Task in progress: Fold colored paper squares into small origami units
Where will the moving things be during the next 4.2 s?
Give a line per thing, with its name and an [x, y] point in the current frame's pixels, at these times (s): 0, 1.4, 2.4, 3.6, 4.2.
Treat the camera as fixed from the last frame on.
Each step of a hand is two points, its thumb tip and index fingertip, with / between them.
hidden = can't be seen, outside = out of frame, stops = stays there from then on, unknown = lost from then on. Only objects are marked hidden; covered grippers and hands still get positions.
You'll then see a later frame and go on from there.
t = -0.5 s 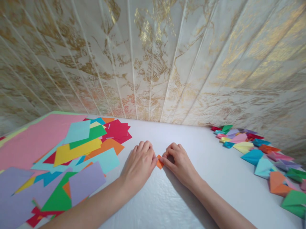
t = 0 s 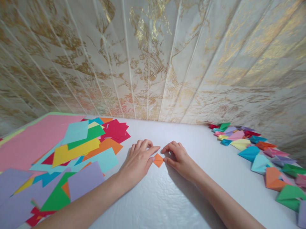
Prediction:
left hand: [151, 157]/[159, 152] [154, 158]/[152, 162] [155, 163]/[159, 157] [162, 158]/[159, 159] [156, 156]/[159, 156]
right hand: [166, 158]/[162, 154] [162, 157]/[163, 162] [159, 161]/[156, 161] [156, 163]/[158, 159] [162, 158]/[159, 155]

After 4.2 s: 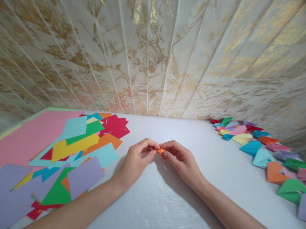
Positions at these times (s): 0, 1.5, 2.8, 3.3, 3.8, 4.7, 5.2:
left hand: [156, 151]/[159, 151] [158, 158]/[163, 155] [160, 151]/[157, 151] [160, 149]/[154, 152] [161, 149]/[162, 160] [161, 150]/[158, 160] [163, 152]/[160, 159]
right hand: [162, 152]/[159, 150] [163, 151]/[167, 152] [162, 153]/[167, 150] [160, 154]/[164, 151] [166, 157]/[163, 156] [162, 153]/[162, 158] [164, 151]/[165, 157]

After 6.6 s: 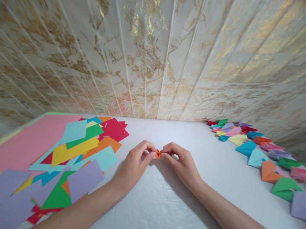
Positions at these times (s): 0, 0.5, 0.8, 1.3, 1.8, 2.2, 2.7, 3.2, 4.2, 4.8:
small orange origami piece: [158, 154] [157, 153] [159, 154] [160, 153] [159, 153] [159, 156] [157, 156] [156, 157] [157, 160] [158, 159]
left hand: [154, 153]/[156, 156] [159, 158]/[158, 151] [157, 156]/[159, 160] [157, 154]/[162, 157] [155, 156]/[160, 149] [152, 154]/[155, 152] [151, 159]/[154, 154] [150, 157]/[153, 154] [150, 158]/[155, 154] [152, 161]/[155, 155]
right hand: [162, 153]/[161, 157] [164, 153]/[164, 156] [160, 156]/[160, 156] [162, 154]/[165, 160] [165, 151]/[161, 148] [165, 156]/[161, 150] [165, 158]/[160, 151] [164, 160]/[157, 152] [163, 161]/[157, 157] [160, 160]/[158, 161]

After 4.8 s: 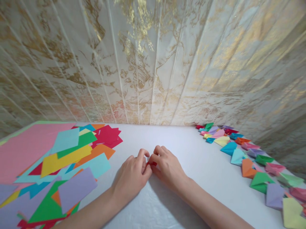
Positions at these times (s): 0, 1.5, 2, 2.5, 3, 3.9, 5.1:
small orange origami piece: [151, 163] hidden [213, 145] stops
yellow paper sheet: [66, 160] [66, 160] [68, 159] [70, 157] [113, 167] [158, 182] [160, 178]
left hand: [145, 165]/[148, 160] [144, 195]/[152, 197] [79, 147]/[75, 152] [80, 154]/[75, 158] [125, 156]/[119, 162] [141, 184]/[154, 176] unknown
right hand: [153, 164]/[151, 165] [206, 137]/[214, 148] [161, 173]/[154, 177] [162, 176]/[154, 180] [166, 171]/[161, 156] [167, 178]/[155, 179] [160, 171]/[159, 174]

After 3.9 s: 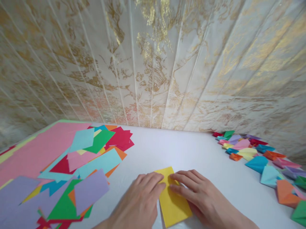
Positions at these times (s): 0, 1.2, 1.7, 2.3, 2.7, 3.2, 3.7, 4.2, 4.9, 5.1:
yellow paper sheet: [172, 196] [174, 189] [173, 189] [173, 189] [175, 188] [175, 190] [169, 191] [168, 188] [164, 187] [162, 188]
right hand: [183, 193]/[169, 192] [174, 182]/[172, 185] [173, 181]/[171, 183] [173, 181]/[171, 183] [180, 194]/[171, 180] [196, 191]/[174, 172] [185, 211]/[165, 188] [181, 213]/[163, 190] [167, 187]/[166, 191] [168, 180]/[165, 183]

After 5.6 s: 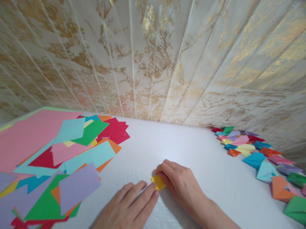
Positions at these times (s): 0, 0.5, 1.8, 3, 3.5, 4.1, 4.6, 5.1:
left hand: [148, 220]/[158, 195] [149, 219]/[157, 195] [141, 219]/[158, 194] outside/[163, 196] outside/[164, 196] outside/[164, 196] [147, 218]/[164, 194] [157, 192]/[161, 192]
right hand: [160, 172]/[157, 178] [160, 173]/[157, 178] [173, 185]/[165, 193] [167, 181]/[172, 187] [167, 180]/[170, 185] [181, 181]/[169, 177] [168, 185]/[166, 188] [169, 188]/[166, 187]

